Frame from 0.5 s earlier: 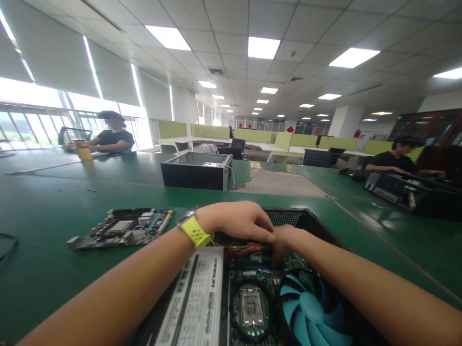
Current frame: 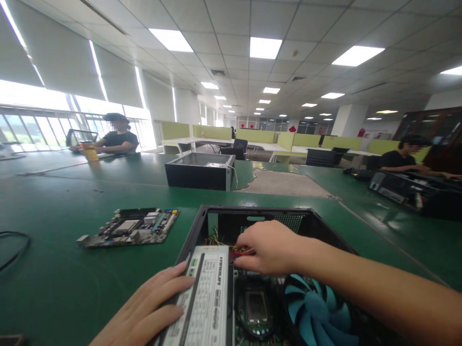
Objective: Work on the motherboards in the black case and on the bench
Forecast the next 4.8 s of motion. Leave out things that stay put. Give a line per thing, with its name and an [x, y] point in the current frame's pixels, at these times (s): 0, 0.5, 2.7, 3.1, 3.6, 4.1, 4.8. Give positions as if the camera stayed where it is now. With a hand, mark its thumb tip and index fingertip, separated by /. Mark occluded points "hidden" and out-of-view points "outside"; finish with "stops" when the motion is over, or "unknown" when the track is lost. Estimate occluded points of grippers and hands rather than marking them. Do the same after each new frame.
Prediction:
black computer case with teal fan: [269, 286] [291, 237] [295, 188] stops
bare black motherboard: [134, 227] [134, 227] outside outside outside stops
left hand: [160, 332]/[185, 309] [270, 280]/[261, 239] outside [206, 288]/[213, 282] [206, 289]/[212, 288] stops

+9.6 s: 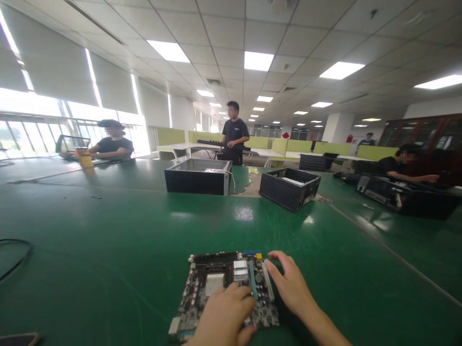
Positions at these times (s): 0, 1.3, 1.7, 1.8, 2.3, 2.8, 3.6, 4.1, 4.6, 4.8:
black computer case with teal fan: [289, 188] hidden [287, 186] [288, 186] [287, 186] [287, 188] [289, 201] [289, 215] [254, 254] [253, 265]
bare black motherboard: [226, 290] [136, 239] stops
left hand: [253, 331]/[258, 312] [148, 251]/[154, 239] [149, 252]/[154, 240] [148, 252]/[153, 240] [149, 251]/[154, 240] [149, 250]/[153, 239] [284, 205]/[284, 203] [304, 220]/[297, 219] [236, 291]/[224, 290] [250, 284]/[239, 277]

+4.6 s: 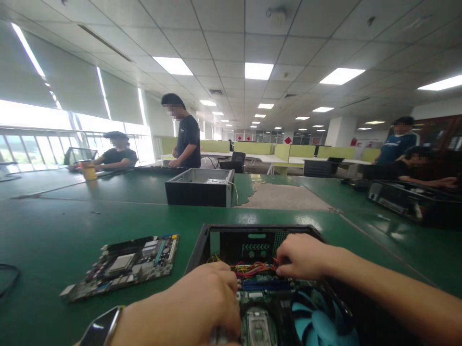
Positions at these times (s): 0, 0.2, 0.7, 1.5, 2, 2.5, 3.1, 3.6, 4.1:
black computer case with teal fan: [263, 293] [262, 304] stops
left hand: outside [260, 340]/[246, 328] [252, 296]/[254, 286] [250, 301]/[250, 290] [244, 309]/[248, 297] [246, 310]/[251, 299] [248, 312]/[251, 300] [249, 312]/[252, 298] [253, 314]/[254, 300]
right hand: [282, 276]/[286, 271] [281, 296]/[276, 281] [279, 294]/[272, 285] [272, 282]/[272, 276] [277, 289]/[271, 277] [278, 289]/[270, 276] [278, 291]/[271, 275] [277, 293]/[270, 273] [273, 295]/[269, 273]

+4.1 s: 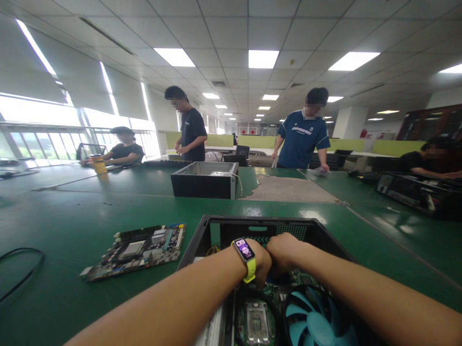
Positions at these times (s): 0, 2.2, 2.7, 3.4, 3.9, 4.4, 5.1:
black computer case with teal fan: [266, 288] [284, 257] [290, 222] [294, 200] [298, 200] stops
bare black motherboard: [140, 251] [140, 251] [140, 251] [146, 248] [215, 264] [262, 322] [263, 324]
left hand: [256, 296]/[257, 284] [296, 309]/[281, 262] [209, 278]/[222, 253] [122, 258]/[120, 255] [190, 269]/[193, 264] outside [231, 292]/[237, 291]
right hand: [276, 280]/[272, 260] [339, 331]/[328, 316] unknown

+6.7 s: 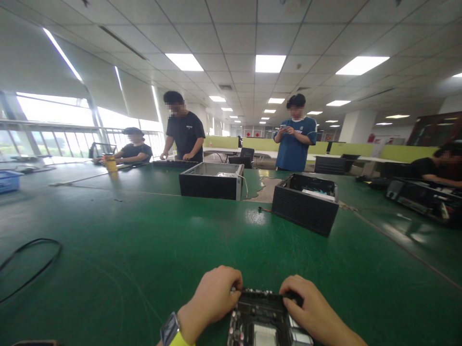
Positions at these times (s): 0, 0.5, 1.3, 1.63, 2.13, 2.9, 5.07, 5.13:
bare black motherboard: [270, 329] [270, 327] [269, 329] [270, 327] [270, 326] [270, 324] [247, 299] [236, 290]
left hand: [234, 293]/[239, 294] [233, 292]/[239, 293] [234, 290]/[238, 294] [233, 292]/[238, 296] [233, 291]/[239, 295] [234, 294]/[239, 292] [272, 333]/[272, 329] [263, 325]/[264, 319]
right hand: [288, 300]/[283, 302] [288, 300]/[286, 304] [287, 299]/[284, 303] [288, 299]/[285, 303] [287, 300]/[283, 304] [283, 299]/[281, 301] [294, 267]/[290, 267] [295, 265]/[291, 266]

